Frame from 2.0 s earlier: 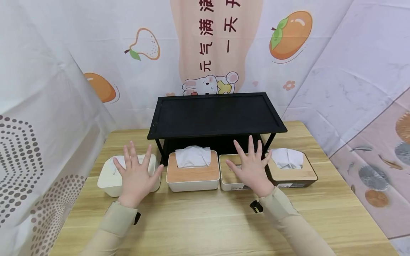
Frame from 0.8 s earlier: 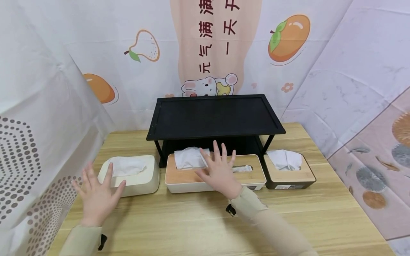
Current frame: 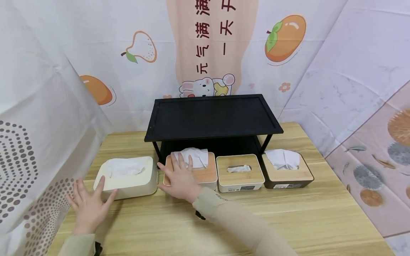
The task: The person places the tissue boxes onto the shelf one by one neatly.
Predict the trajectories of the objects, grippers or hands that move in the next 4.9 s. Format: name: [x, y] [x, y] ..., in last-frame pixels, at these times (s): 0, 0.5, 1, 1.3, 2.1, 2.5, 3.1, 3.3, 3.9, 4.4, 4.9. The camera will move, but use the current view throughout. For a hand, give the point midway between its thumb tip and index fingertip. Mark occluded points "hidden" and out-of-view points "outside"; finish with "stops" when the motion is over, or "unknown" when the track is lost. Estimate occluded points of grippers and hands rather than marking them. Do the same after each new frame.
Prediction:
cream tissue box: [126, 177] [126, 177] [126, 177] [125, 177] [124, 178] [118, 173] [110, 162] [106, 160] [109, 147] [143, 135] [164, 127]
left hand: [103, 184] [105, 186] [105, 187] [106, 186] [106, 187] [98, 186] [89, 181] [84, 180] [86, 167] [122, 153] [142, 140]
right hand: [155, 175] [141, 179] [135, 183] [136, 183] [134, 184] [130, 179] [128, 171] [125, 169] [131, 157] [161, 146] [180, 137]

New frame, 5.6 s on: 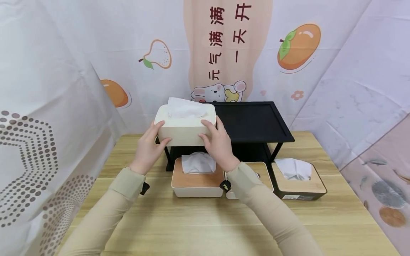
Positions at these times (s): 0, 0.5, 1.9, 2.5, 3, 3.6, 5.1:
cream tissue box: [185, 124] [188, 119] [191, 111] stops
left hand: [165, 130] [168, 124] [173, 113] [171, 114] [169, 120] [172, 144] [180, 183]
right hand: [199, 128] [201, 121] [203, 112] [206, 114] [209, 125] [209, 153] [211, 186]

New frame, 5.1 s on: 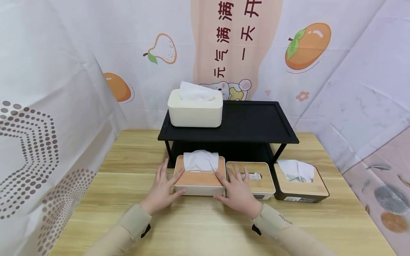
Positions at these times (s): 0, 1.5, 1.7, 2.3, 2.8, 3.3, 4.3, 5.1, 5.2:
white tissue box with orange wood lid: [200, 175] [194, 176] [191, 176] [188, 173] [193, 172] [203, 169] [238, 160] [253, 148] [255, 147]
left hand: [182, 181] [176, 182] [173, 184] [170, 185] [173, 187] [183, 186] [213, 178] [227, 165] [230, 164]
right hand: [213, 185] [205, 185] [203, 186] [203, 185] [208, 186] [220, 184] [257, 178] [272, 168] [275, 166]

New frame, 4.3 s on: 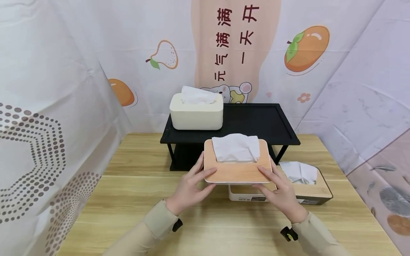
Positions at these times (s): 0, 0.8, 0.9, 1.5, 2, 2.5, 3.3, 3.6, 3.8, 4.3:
white tissue box with orange wood lid: [238, 161] [253, 149] [254, 148] [260, 141] [260, 132] [259, 127] [258, 120] [257, 118] [257, 116] [257, 112]
left hand: [214, 179] [228, 167] [230, 165] [235, 154] [237, 142] [238, 130] [240, 121] [239, 119] [239, 117] [240, 114]
right hand: [257, 179] [272, 169] [275, 167] [279, 157] [280, 145] [278, 134] [276, 123] [275, 121] [274, 119] [274, 115]

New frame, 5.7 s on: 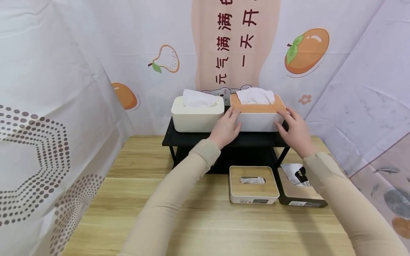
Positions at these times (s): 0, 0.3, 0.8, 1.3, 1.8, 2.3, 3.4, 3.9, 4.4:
left hand: [240, 116] [240, 121] [241, 134] [242, 155] [237, 172] [240, 186] [240, 193] stops
right hand: [278, 117] [280, 125] [275, 139] [269, 158] [270, 176] [272, 187] [270, 196] stops

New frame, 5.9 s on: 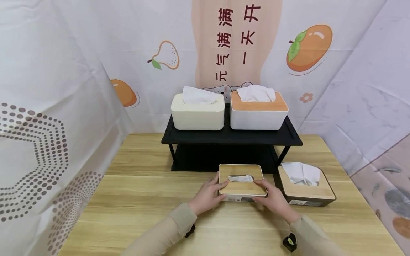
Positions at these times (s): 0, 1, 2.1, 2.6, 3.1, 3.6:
small white tissue box with bamboo lid: [242, 182] [240, 183] [210, 169] [201, 168] [198, 170] [198, 168]
left hand: [226, 190] [226, 191] [198, 179] [190, 178] [187, 179] [186, 175]
right hand: [253, 191] [252, 191] [221, 178] [212, 177] [208, 178] [209, 175]

